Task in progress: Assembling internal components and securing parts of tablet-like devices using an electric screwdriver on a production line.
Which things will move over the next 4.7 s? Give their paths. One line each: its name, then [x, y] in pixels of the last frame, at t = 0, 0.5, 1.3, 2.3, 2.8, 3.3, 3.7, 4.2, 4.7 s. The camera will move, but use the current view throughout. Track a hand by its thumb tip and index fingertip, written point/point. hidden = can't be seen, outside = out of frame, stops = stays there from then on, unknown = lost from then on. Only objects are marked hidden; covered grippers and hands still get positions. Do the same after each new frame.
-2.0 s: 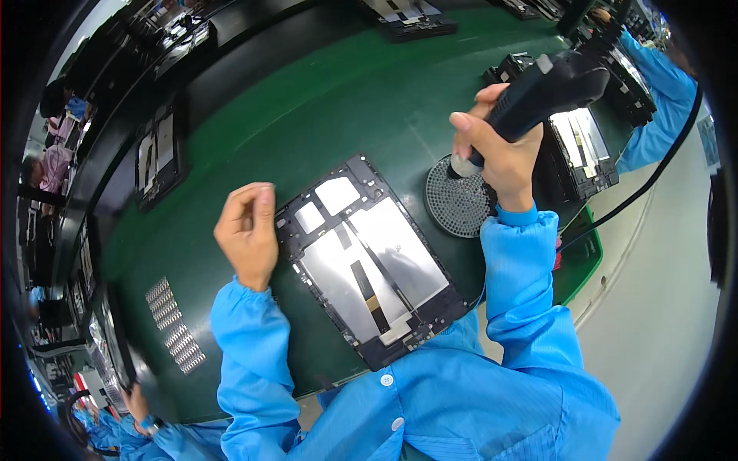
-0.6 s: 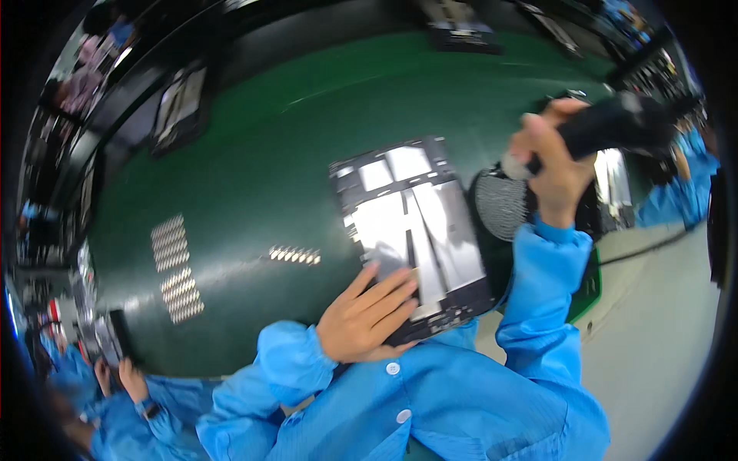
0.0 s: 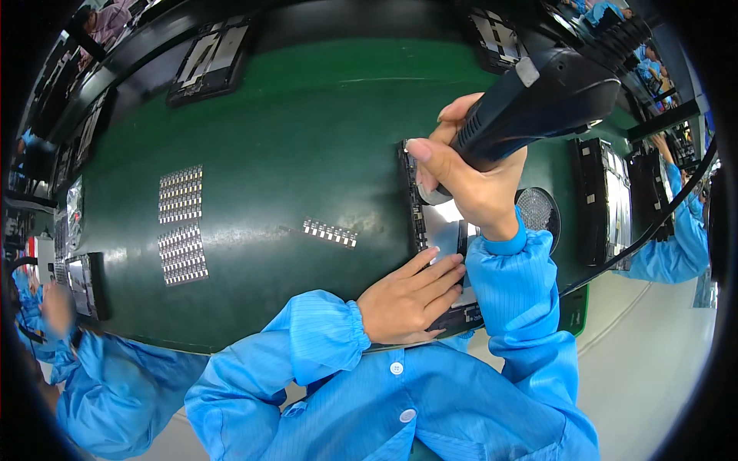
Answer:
black electric screwdriver: [525, 109] [517, 122] [545, 163] [490, 135] [636, 172] [609, 160] [608, 160] [616, 186] [619, 186]
open tablet chassis: [450, 236] [450, 235] [350, 47] [279, 51] stops
open tablet chassis: [211, 60] [211, 60] [211, 60] [164, 65] [374, 179] [412, 226] [428, 222] [447, 216] [448, 219]
left hand: [432, 334]/[458, 288] [444, 336]/[465, 296] [338, 82]/[338, 61] [117, 72]/[117, 50] [368, 249]/[419, 196] [415, 331]/[426, 312] [429, 328]/[440, 312] [447, 317]/[452, 295] [318, 233]/[312, 216]
right hand: [414, 149]/[439, 112] [405, 164]/[436, 133] [480, 168]/[503, 150] [478, 157]/[490, 143] [591, 159]/[600, 156] [569, 153]/[580, 147] [568, 153]/[577, 152] [591, 165]/[602, 157] [583, 165]/[600, 157]

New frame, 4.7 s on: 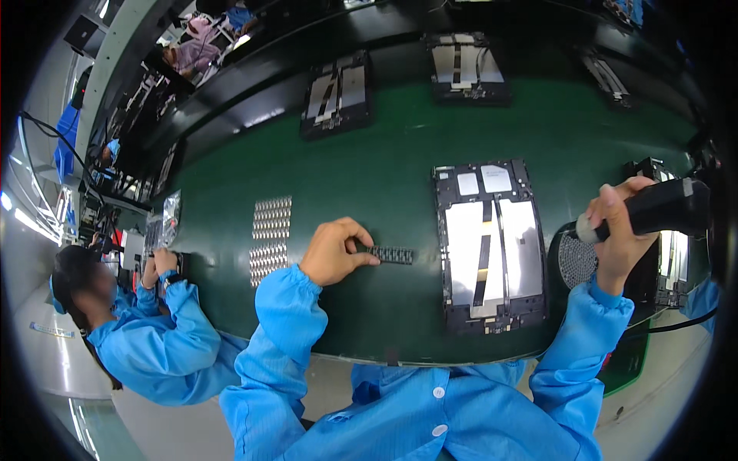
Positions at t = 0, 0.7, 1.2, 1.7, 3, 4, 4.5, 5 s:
black electric screwdriver: [652, 210] [642, 213] [542, 148] [554, 148] [497, 141] [649, 190] [644, 182] [568, 166]
short strip of metal clips: [391, 255] [400, 251] [410, 250] stops
left hand: [373, 257]/[368, 242] [378, 251]/[370, 249] [419, 225]/[419, 219] [439, 229]/[439, 225] [443, 218]/[439, 221] [443, 226]/[432, 230] [440, 231]/[435, 237] [454, 227]/[450, 234]
right hand: [608, 189]/[629, 177] [588, 196]/[615, 180] [458, 178]/[480, 154] [464, 176]/[483, 154] [414, 185]/[430, 160] [597, 181]/[612, 173] [593, 179]/[607, 173] [474, 191]/[498, 162]

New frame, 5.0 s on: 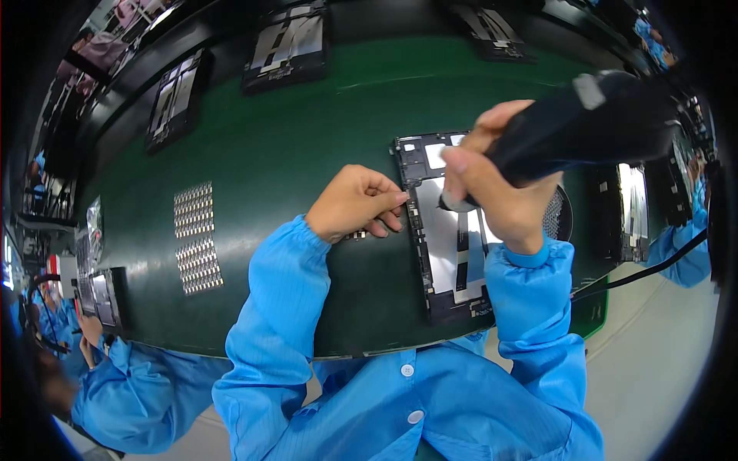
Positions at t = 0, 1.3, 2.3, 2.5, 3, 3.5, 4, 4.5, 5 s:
black electric screwdriver: [559, 129] [613, 145] [520, 109] [511, 114] [517, 118] [492, 103] [495, 106] [476, 105] [589, 176]
open tablet chassis: [455, 227] [455, 227] [455, 227] [455, 227] [455, 227] [459, 228] [460, 227] [455, 227] [304, 94]
left hand: [404, 196]/[399, 205] [392, 195]/[389, 203] [385, 206]/[380, 207] [400, 224]/[401, 202] [408, 221]/[402, 206] [452, 342]/[454, 301] [460, 320]/[472, 297] [458, 316]/[465, 291] [321, 157]/[317, 132]
right hand: [447, 155]/[474, 121] [555, 141]/[569, 135] [402, 157]/[428, 114] [395, 160]/[423, 115] [391, 162]/[416, 125] [387, 144]/[408, 117] [395, 146]/[416, 113] [377, 156]/[395, 120] [511, 173]/[545, 147]

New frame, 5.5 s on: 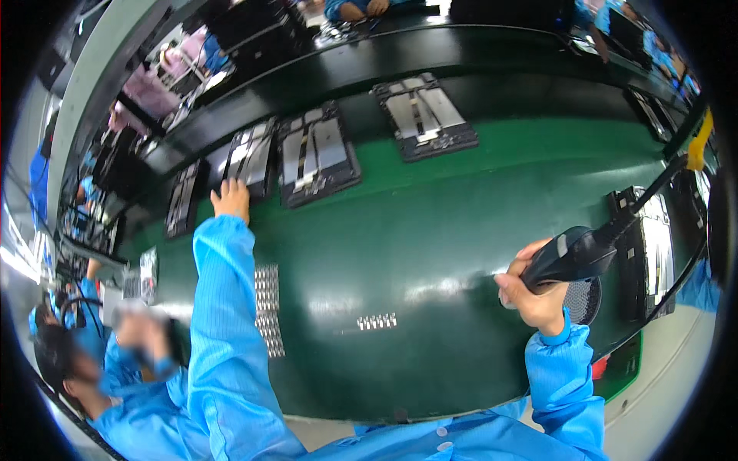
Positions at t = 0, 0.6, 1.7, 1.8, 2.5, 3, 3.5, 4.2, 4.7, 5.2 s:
black electric screwdriver: [563, 259] [563, 239] [661, 227] [663, 226] [649, 263] [634, 297] [587, 262] [561, 235] [537, 225] [520, 224]
open tablet chassis: [248, 159] [217, 179] [521, 298] [522, 298] [490, 309] stops
short strip of metal clips: [377, 322] [377, 322] [377, 322] [377, 322] [389, 313] [394, 319] [398, 321] hidden hidden [399, 328]
left hand: [238, 202]/[237, 181] [167, 206]/[164, 190] [506, 391]/[511, 367] [508, 390]/[513, 366] [383, 331]/[375, 316] [379, 332]/[370, 328] [374, 331]/[372, 330] [446, 296]/[441, 292] [451, 292]/[446, 291] [447, 288]/[439, 281]
right hand: [499, 277]/[521, 252] [508, 267]/[527, 229] [622, 230]/[633, 218] [623, 231]/[635, 219] [627, 247]/[642, 227] [582, 289]/[614, 254] [495, 287]/[520, 254] [470, 266]/[491, 236] [440, 271]/[458, 241] [435, 269]/[449, 239]

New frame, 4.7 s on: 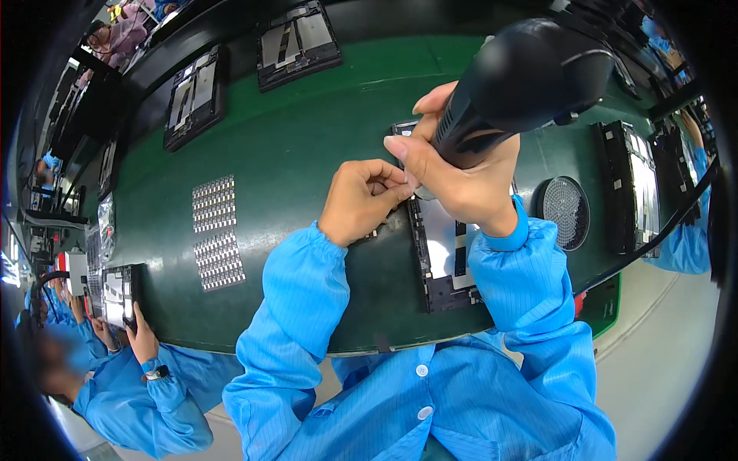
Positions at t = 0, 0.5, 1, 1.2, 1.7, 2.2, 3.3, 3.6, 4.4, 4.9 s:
black electric screwdriver: [513, 92] [493, 90] [492, 93] [495, 106] [640, 164] [625, 153] [492, 96] [483, 96] [568, 118] [551, 131]
open tablet chassis: [455, 219] [455, 219] [455, 219] [455, 219] [455, 219] [455, 219] [455, 219] [455, 219] [454, 200] [304, 38]
left hand: [413, 192]/[408, 190] [409, 188]/[400, 182] [410, 189]/[398, 184] [408, 186]/[399, 184] [404, 194]/[389, 191] [401, 205]/[388, 203] [408, 188]/[403, 195] [408, 188]/[404, 196] [454, 298]/[461, 280] [308, 78]/[313, 60]
right hand: [396, 143]/[417, 105] [390, 141]/[406, 108] [392, 143]/[410, 103] [385, 156]/[406, 116] [532, 164]/[565, 117] [571, 145]/[590, 135] [389, 147]/[407, 109] [385, 145]/[404, 116] [474, 120]/[506, 83] [484, 143]/[527, 93]

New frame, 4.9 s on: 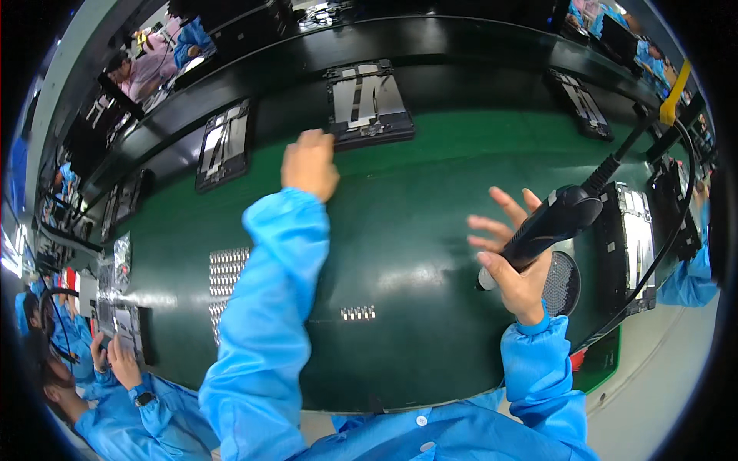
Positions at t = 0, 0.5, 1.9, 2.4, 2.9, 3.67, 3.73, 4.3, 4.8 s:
black electric screwdriver: [548, 227] [532, 241] [588, 265] [608, 256] [636, 243] [616, 234] [613, 233] [593, 252] [492, 200]
open tablet chassis: [225, 144] [220, 146] [453, 292] [453, 292] [455, 288] [446, 288] stops
left hand: [324, 162]/[328, 144] [195, 194]/[206, 169] [349, 318]/[335, 302] [345, 324]/[329, 315] [425, 337]/[416, 338] [420, 330]/[420, 326] [405, 323]/[405, 318] [396, 279]/[395, 274] [403, 267]/[401, 261]
right hand: [485, 245]/[528, 189] [475, 267]/[508, 216] [565, 250]/[580, 216] [550, 257]/[579, 222] [586, 239]/[601, 227] [559, 243]/[577, 227] [557, 243]/[575, 227] [492, 272]/[521, 229] [403, 243]/[422, 214]

